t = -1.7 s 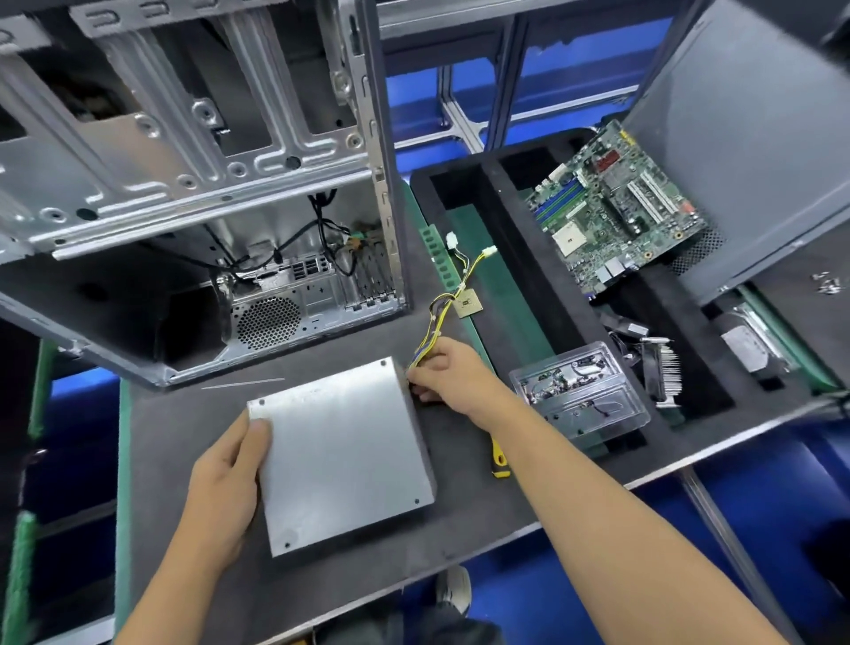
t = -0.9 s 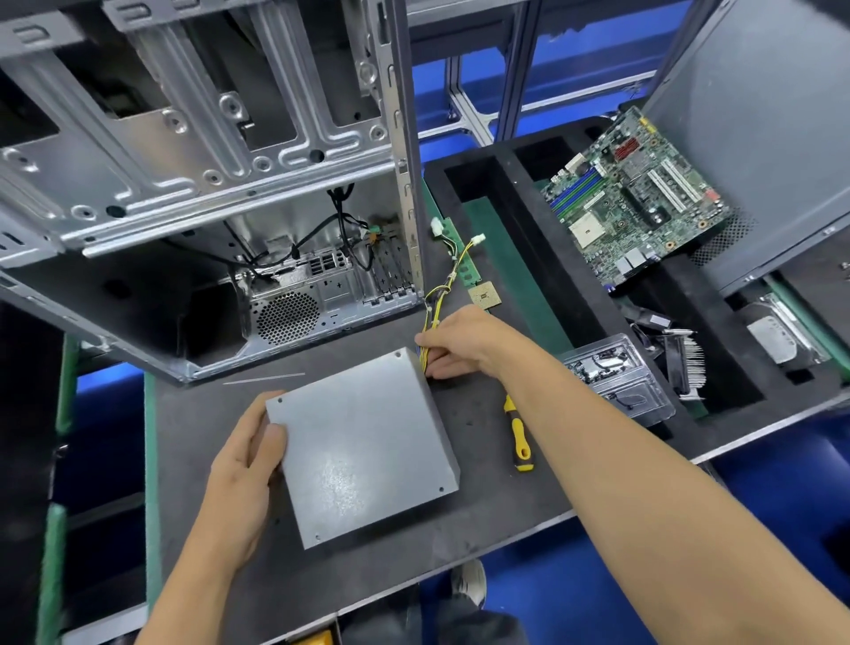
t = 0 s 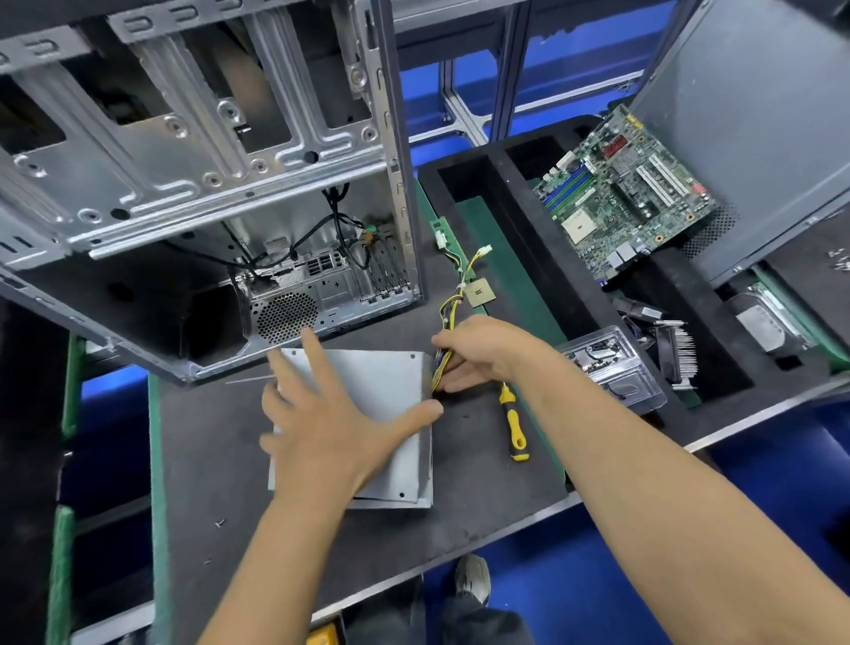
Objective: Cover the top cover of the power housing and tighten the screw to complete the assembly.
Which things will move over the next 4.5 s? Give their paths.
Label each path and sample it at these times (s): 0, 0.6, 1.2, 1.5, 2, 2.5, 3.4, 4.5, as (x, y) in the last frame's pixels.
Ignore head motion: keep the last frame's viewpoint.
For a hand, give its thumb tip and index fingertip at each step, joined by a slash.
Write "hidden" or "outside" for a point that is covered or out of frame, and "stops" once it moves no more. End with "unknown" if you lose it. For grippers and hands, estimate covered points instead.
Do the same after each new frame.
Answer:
silver power supply top cover: (356, 423) (297, 394) (326, 421) (329, 415) (348, 422) (350, 424) (356, 429) (358, 420)
power supply base with yellow wires: (385, 501) (394, 438) (420, 444) (424, 448) (428, 461) (394, 496) (402, 494) (373, 501)
left hand: (434, 401)/(305, 333) (350, 394)/(261, 302) (399, 413)/(311, 323) (422, 396)/(326, 326) (435, 401)/(337, 346) (436, 406)/(344, 351) (432, 406)/(351, 363) (325, 423)/(314, 441)
right hand: (431, 343)/(442, 349) (426, 346)/(434, 347) (398, 335)/(408, 345) (403, 334)/(411, 347) (405, 332)/(411, 346) (434, 429)/(432, 431) (461, 372)/(458, 394) (399, 403)/(409, 408)

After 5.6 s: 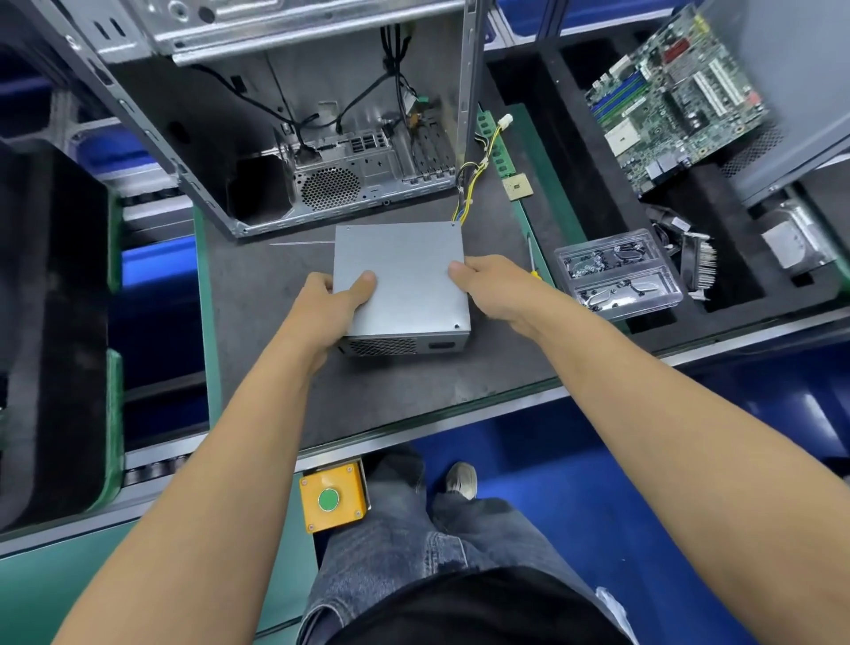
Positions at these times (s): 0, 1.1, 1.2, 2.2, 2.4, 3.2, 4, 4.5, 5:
power supply base with yellow wires: (404, 344) (399, 343) (399, 343) (406, 342) (420, 342) (433, 340) (426, 343) stops
small silver screw: (265, 359) (265, 359) (265, 359) (265, 359) (265, 359) (265, 359) (320, 341) (354, 237) (348, 234)
left hand: (371, 269)/(349, 287) (299, 216)/(320, 208) (304, 222)/(323, 220) (347, 261)/(353, 239) (333, 267)/(335, 259) (239, 377)/(244, 366) (315, 343)/(303, 334) (290, 337)/(280, 317) (296, 372)/(291, 359)
right hand: (451, 262)/(441, 277) (430, 185)/(456, 220) (469, 170)/(478, 208) (451, 239)/(437, 254) (450, 232)/(436, 234) (422, 250)/(474, 223) (313, 334)/(306, 336) (357, 239)/(351, 242) (349, 223)/(349, 233)

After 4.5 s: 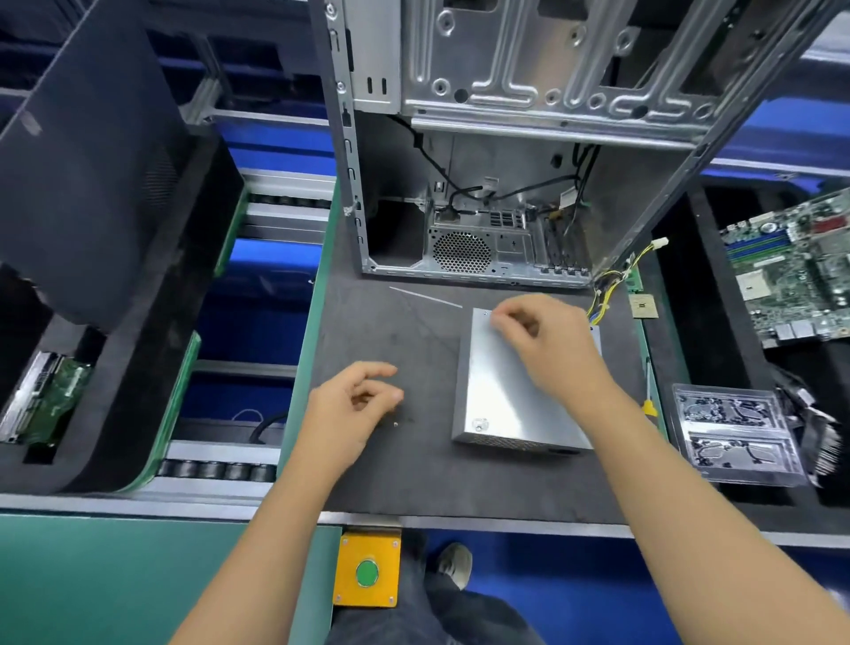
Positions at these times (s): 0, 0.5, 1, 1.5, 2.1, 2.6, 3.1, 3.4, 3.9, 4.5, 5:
small silver screw: (394, 424) (394, 424) (394, 424) (394, 424) (488, 380) (588, 333) (602, 326) (599, 324) (589, 325) (587, 326) hidden
left hand: (397, 394)/(397, 372) (383, 426)/(384, 412) (340, 400)/(344, 390) (352, 407)/(353, 409) (358, 389)/(362, 382) (401, 363)/(408, 352) (502, 327)/(514, 319) (537, 348)/(550, 344) (537, 349)/(546, 345) (536, 348)/(544, 342) (544, 352)/(547, 345)
right hand: (499, 321)/(492, 322) (493, 302)/(487, 309) (492, 306)/(487, 307) (492, 304)/(493, 289) (400, 410)/(392, 402) (588, 341)/(594, 332) (615, 334)/(601, 322) (607, 329)/(598, 322) (605, 323)/(588, 321) (601, 320)/(585, 323) (584, 340)/(587, 319)

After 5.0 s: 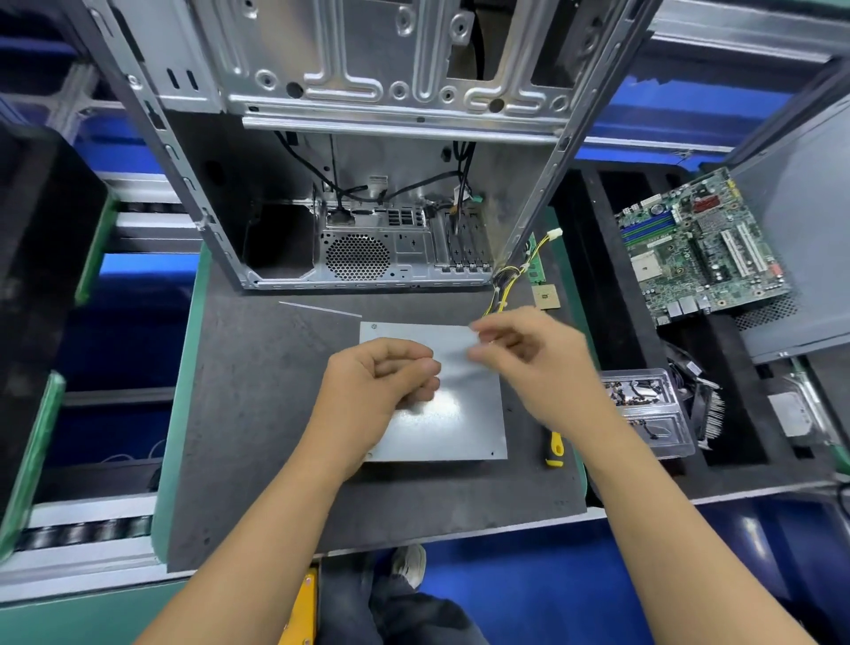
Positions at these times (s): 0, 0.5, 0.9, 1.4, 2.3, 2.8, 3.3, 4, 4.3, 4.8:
small silver screw: hidden (448, 382) (428, 383) hidden hidden hidden hidden hidden hidden hidden
left hand: (431, 366)/(432, 359) (453, 381)/(464, 402) (403, 368)/(416, 391) (315, 369)/(335, 383) (397, 488)/(353, 389) (394, 457)/(361, 386) (356, 336)/(357, 311) (376, 325)/(377, 320) (369, 308)/(375, 320) (352, 303)/(362, 305)
right hand: (471, 349)/(469, 328) (449, 384)/(447, 383) (442, 379)/(431, 390) (397, 393)/(405, 376) (524, 383)/(507, 378) (515, 384)/(501, 384) (491, 335)/(486, 329) (501, 322)/(495, 325) (515, 363)/(507, 357) (517, 328)/(527, 300)

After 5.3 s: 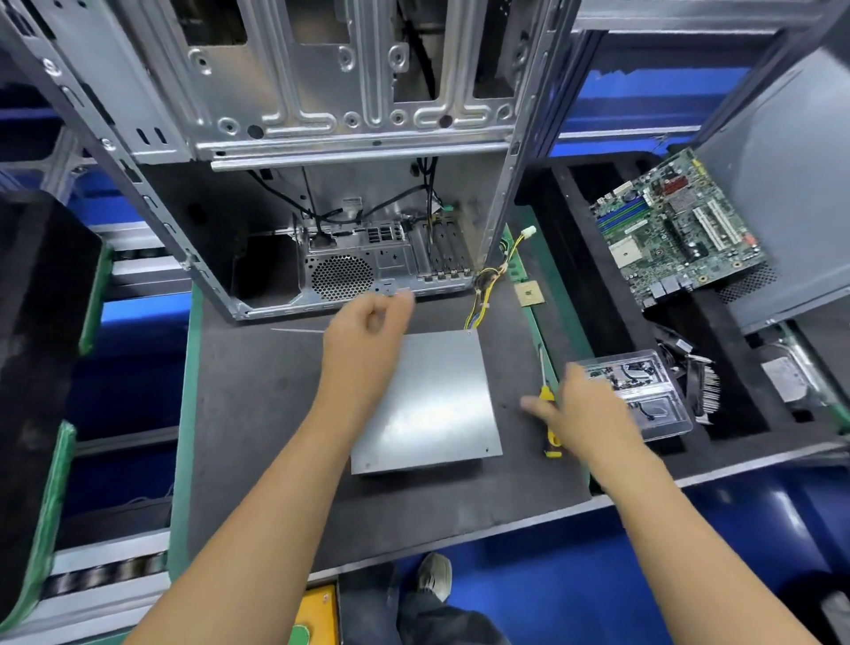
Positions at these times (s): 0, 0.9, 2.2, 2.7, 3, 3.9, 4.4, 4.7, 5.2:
yellow and black screwdriver: (550, 418) (552, 296) (515, 269) (549, 264) (556, 268) (568, 273) (564, 277) (567, 277) (579, 289)
left hand: (406, 292)/(404, 318) (485, 362)/(438, 336) (486, 361)/(448, 320) (471, 321)/(464, 327) (467, 309)/(462, 312) (466, 332)/(474, 328) (469, 323)/(465, 327) (471, 321)/(465, 322) (475, 335)/(471, 328)
right hand: (526, 398)/(569, 397) (546, 266)/(549, 301) (494, 269)/(505, 282) (527, 255)/(534, 274) (529, 263)/(539, 279) (539, 267)/(546, 285) (535, 270)/(543, 290) (537, 269)/(545, 289) (556, 278)/(557, 299)

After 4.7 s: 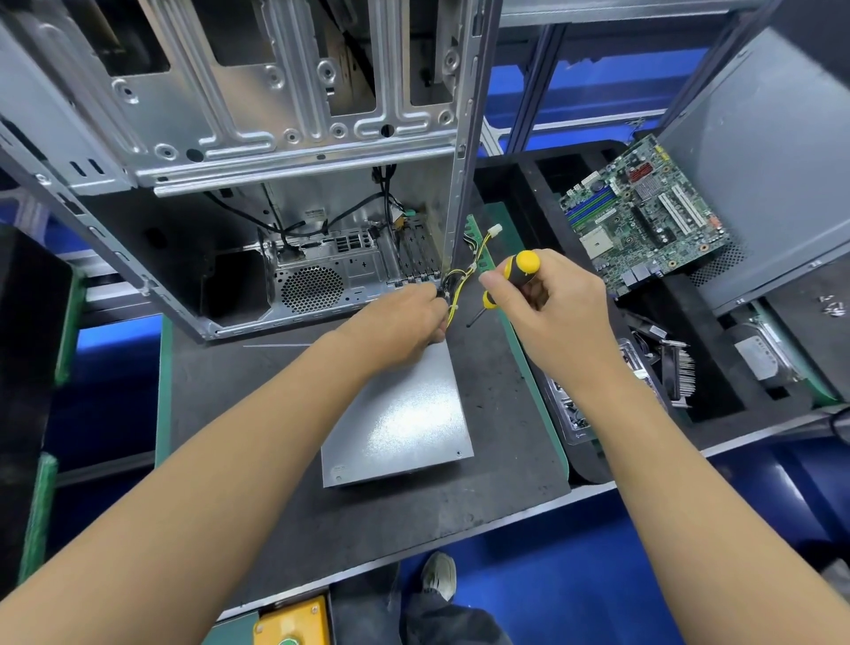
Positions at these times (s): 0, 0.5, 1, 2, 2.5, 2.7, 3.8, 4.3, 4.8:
yellow and black screwdriver: (509, 279) (525, 289) (524, 291) (524, 282) (542, 280) (474, 265) (321, 315) (342, 328) (342, 344)
left hand: (439, 324)/(434, 326) (443, 338)/(438, 332) (438, 331)/(432, 330) (440, 328)/(434, 330) (355, 305)/(379, 287) (307, 311)/(318, 305) (276, 304)/(297, 345) (289, 377)/(300, 359) (299, 362)/(305, 356)
right hand: (488, 270)/(501, 289) (510, 277)/(514, 298) (505, 281)/(510, 299) (511, 266)/(510, 286) (531, 253)/(529, 284) (466, 242)/(456, 266) (307, 324)/(322, 337) (327, 340)/(347, 341) (349, 349)/(340, 344)

